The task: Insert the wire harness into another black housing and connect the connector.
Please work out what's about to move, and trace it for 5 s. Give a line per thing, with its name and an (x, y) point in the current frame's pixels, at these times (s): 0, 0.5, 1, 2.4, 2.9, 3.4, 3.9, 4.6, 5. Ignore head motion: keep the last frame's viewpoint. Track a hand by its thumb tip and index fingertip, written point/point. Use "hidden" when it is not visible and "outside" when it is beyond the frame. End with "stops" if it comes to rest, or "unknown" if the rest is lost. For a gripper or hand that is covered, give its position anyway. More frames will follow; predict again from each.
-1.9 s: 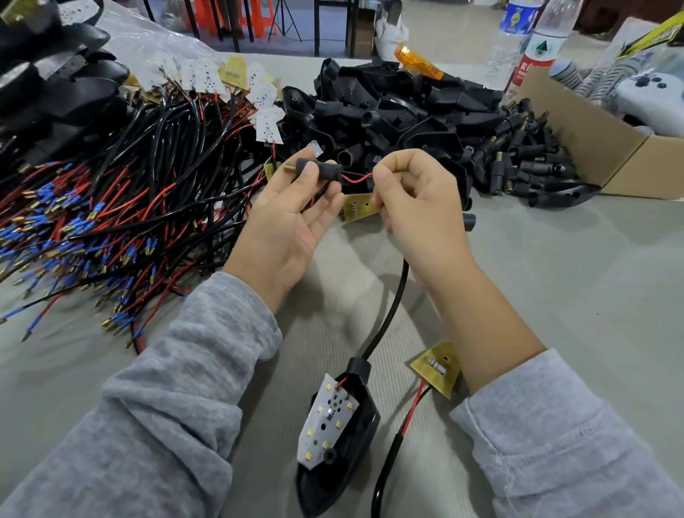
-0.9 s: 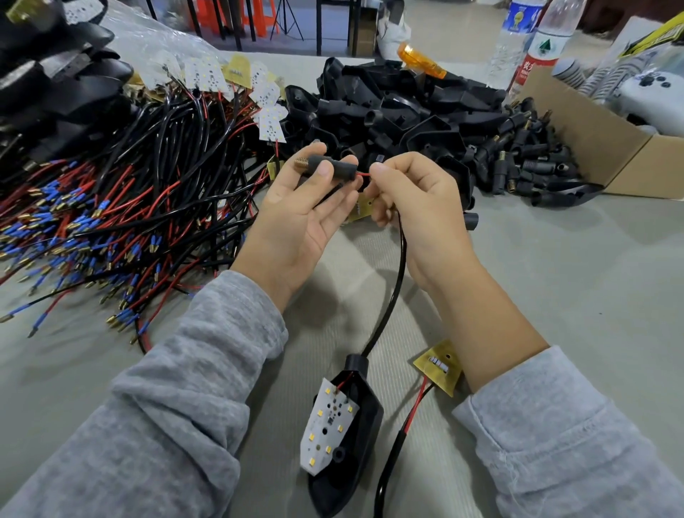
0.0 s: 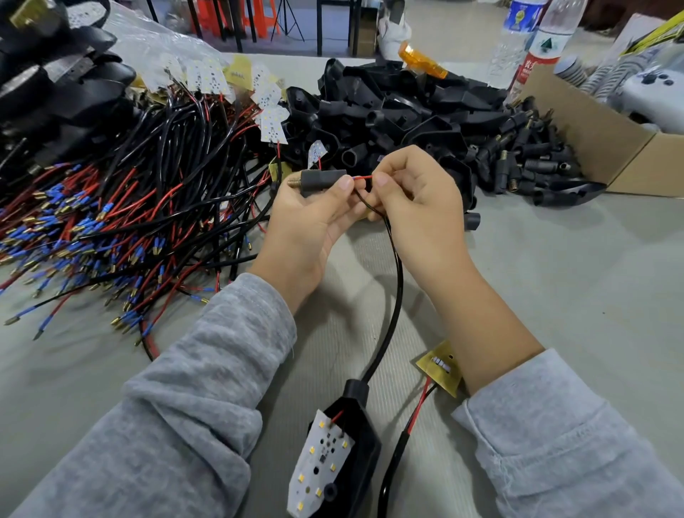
wire harness with white LED board: (400, 294) (398, 291) (392, 288) (411, 304) (411, 304) (401, 302) (402, 305) (403, 299) (392, 296)
black cylindrical connector with brass thread: (322, 181) (319, 178) (323, 175) (318, 189) (313, 181) (370, 193) (380, 192) (376, 192) (361, 190)
left hand: (347, 183)/(347, 174) (344, 181)/(336, 169) (333, 168)/(333, 174) (306, 165)/(329, 183) (293, 163)/(329, 180) (358, 189)/(364, 173) (356, 179)/(368, 176) (349, 181)/(357, 178) (317, 167)/(323, 172)
right hand: (382, 181)/(374, 187) (382, 173)/(381, 177) (379, 191)/(385, 163) (373, 187)/(362, 182) (371, 190)/(363, 183) (407, 165)/(385, 166) (399, 165)/(378, 184) (393, 162)/(375, 187) (364, 176)/(361, 193)

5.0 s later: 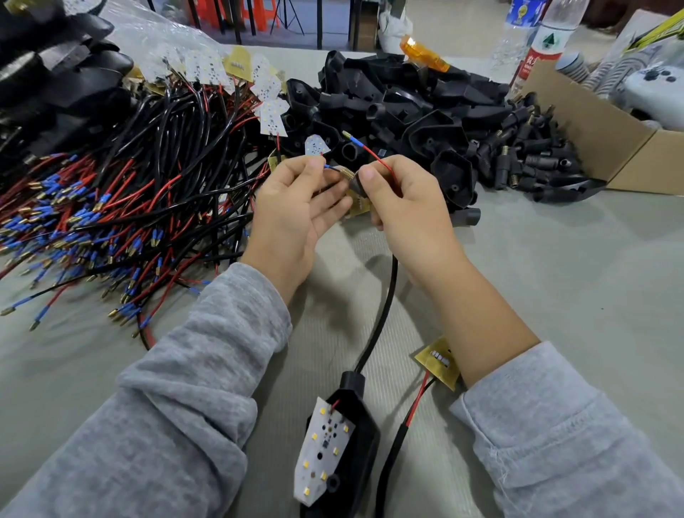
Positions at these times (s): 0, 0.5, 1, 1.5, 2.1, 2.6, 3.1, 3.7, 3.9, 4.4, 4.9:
black pointed lamp housing: (351, 451) (350, 450) (355, 430) (354, 431) stops
wire harness with white LED board: (391, 290) (393, 288) (366, 266) (366, 267) (390, 269) (365, 265) (352, 262) stops
black cylindrical connector with brass thread: (361, 184) (364, 182) (309, 164) (298, 162) (362, 187) (340, 173) (332, 167) stops
left hand: (317, 160)/(324, 165) (339, 165)/(354, 160) (275, 153)/(286, 147) (267, 151)/(279, 149) (339, 166)/(350, 159) (310, 159)/(315, 158) (305, 159)/(309, 164) (303, 158)/(311, 160) stops
right hand: (364, 170)/(361, 186) (374, 168)/(358, 185) (349, 210)/(339, 202) (350, 212)/(341, 204) (375, 169)/(361, 162) (398, 148)/(371, 151) (391, 179)/(393, 182) (391, 180)/(385, 181) (389, 180)/(381, 181) (390, 183)/(385, 185) (382, 181)/(383, 188)

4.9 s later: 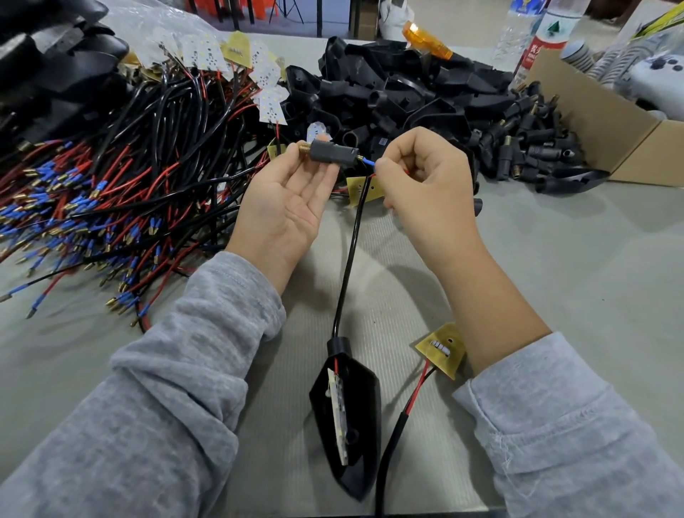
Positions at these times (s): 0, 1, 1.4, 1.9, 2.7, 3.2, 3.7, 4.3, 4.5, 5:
wire harness with white LED board: (351, 254) (347, 256) (354, 260) (352, 255) (358, 253) (359, 254) (385, 255) stops
black cylindrical connector with brass thread: (332, 154) (331, 158) (338, 159) (338, 158) (340, 155) (336, 157) (364, 159) stops
left hand: (302, 147)/(313, 147) (302, 152)/(317, 149) (301, 149)/(320, 145) (303, 150)/(322, 146) (303, 146)/(318, 141) (302, 145)/(319, 142) (326, 151)/(342, 151) (325, 149)/(338, 152) (323, 148)/(341, 150) (316, 144)/(336, 153)
right hand: (383, 169)/(384, 176) (378, 166)/(380, 173) (375, 169)/(377, 175) (389, 158)/(372, 154) (380, 156)/(366, 168) (369, 161)/(375, 169) (400, 147)/(403, 162) (405, 134)/(400, 160) (401, 140)/(393, 157) (385, 147)/(417, 172)

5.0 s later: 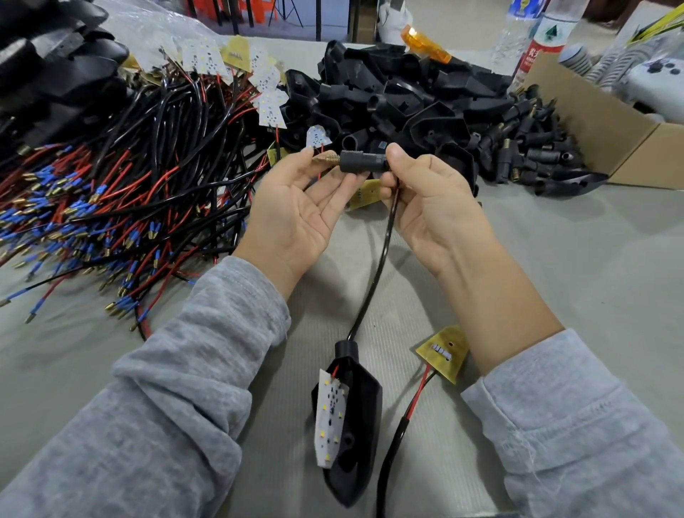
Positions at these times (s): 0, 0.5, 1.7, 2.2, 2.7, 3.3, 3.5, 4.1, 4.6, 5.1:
black pointed lamp housing: (352, 424) (350, 423) (346, 453) (343, 429) (335, 405) (334, 390) (337, 369) (334, 320) (313, 286) (314, 284)
wire harness with white LED board: (385, 254) (395, 254) (369, 264) (371, 261) (341, 243) (353, 231) (356, 226) (373, 192) (417, 143) (398, 156)
black cylindrical connector with brass thread: (362, 162) (353, 157) (365, 160) (392, 145) (400, 151) (402, 150) (389, 161) (422, 137) (398, 151) (373, 177)
left hand: (316, 148)/(335, 156) (316, 147)/(333, 145) (328, 149)/(334, 169) (384, 201)/(394, 215) (369, 189)/(380, 203) (362, 199)/(379, 176) (367, 196)/(362, 164) (372, 186)/(381, 200) (365, 180)/(389, 196) (356, 168)/(364, 205)
right hand: (385, 151)/(417, 176) (384, 170)/(388, 157) (368, 167)/(353, 182) (393, 153)/(377, 166) (394, 159)/(380, 173) (393, 155)/(388, 168) (380, 168)/(380, 181) (411, 146)/(406, 157) (386, 158)/(385, 173) (375, 159)/(363, 169)

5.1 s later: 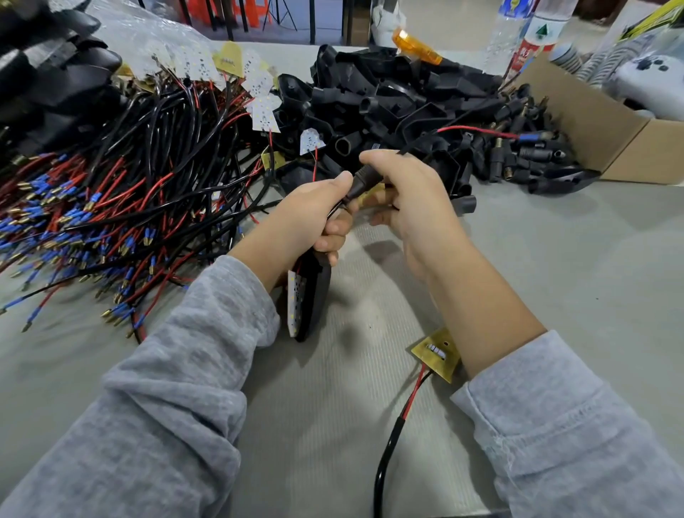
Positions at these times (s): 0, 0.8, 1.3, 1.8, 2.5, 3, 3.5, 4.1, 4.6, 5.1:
black pointed lamp housing: (310, 286) (327, 256) (323, 254) (315, 232) (312, 201) (323, 194) (332, 190) (348, 192) (349, 189) (392, 165)
wire harness with white LED board: (390, 158) (423, 159) (416, 157) (375, 124) (232, 101) (220, 124) (225, 136) (229, 131) (227, 122) (250, 162)
black cylindrical connector with brass thread: (366, 179) (379, 192) (373, 191) (343, 157) (261, 137) (259, 149) (267, 158) (275, 159) (269, 155) (308, 165)
left hand: (349, 170)/(357, 207) (365, 188)/(371, 229) (358, 183)/(391, 207) (329, 158)/(349, 186) (270, 149)/(289, 154) (274, 154)/(305, 153) (288, 157)/(306, 155) (339, 187)/(320, 165) (331, 194)/(305, 162) (352, 171)/(353, 215)
right hand: (367, 161)/(356, 171) (462, 141)/(433, 144) (452, 138)/(426, 140) (395, 145)/(380, 154) (324, 217)/(336, 204) (337, 203)/(344, 191) (364, 187)/(354, 187) (365, 176)/(372, 172) (352, 186)/(373, 170) (394, 157)/(391, 156)

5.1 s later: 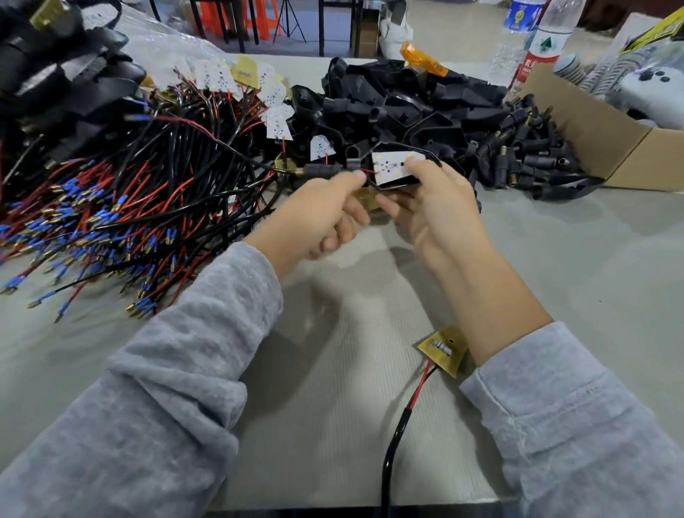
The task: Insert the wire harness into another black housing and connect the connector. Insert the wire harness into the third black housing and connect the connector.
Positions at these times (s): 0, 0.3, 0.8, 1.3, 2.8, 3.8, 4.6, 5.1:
black pointed lamp housing: (400, 171) (405, 147) (289, 44) (136, 70) (169, 80) stops
wire harness with white LED board: (267, 168) (245, 166) (206, 160) hidden (114, 154) stops
black cylindrical connector with brass thread: (321, 171) (318, 163) (236, 106) hidden (141, 115) stops
wire harness with yellow-backed LED board: (367, 200) (367, 200) (367, 200) (367, 200) (367, 200) (338, 175) (441, 237) (413, 240)
empty black lamp housing: hidden hidden hidden hidden hidden hidden (317, 177) (403, 207)
left hand: (361, 177)/(362, 218) (328, 172)/(331, 156) (213, 87)/(225, 129) (149, 99)/(146, 109) (282, 149)/(292, 148) (334, 145)/(359, 152) (307, 200)/(312, 191) (385, 216)/(394, 194)
right hand: (402, 164)/(399, 163) (412, 139)/(405, 141) (301, 40)/(302, 58) (238, 49)/(223, 48) (400, 206)/(383, 172) (368, 174)/(360, 166) (476, 150)/(456, 167) (444, 165)/(425, 178)

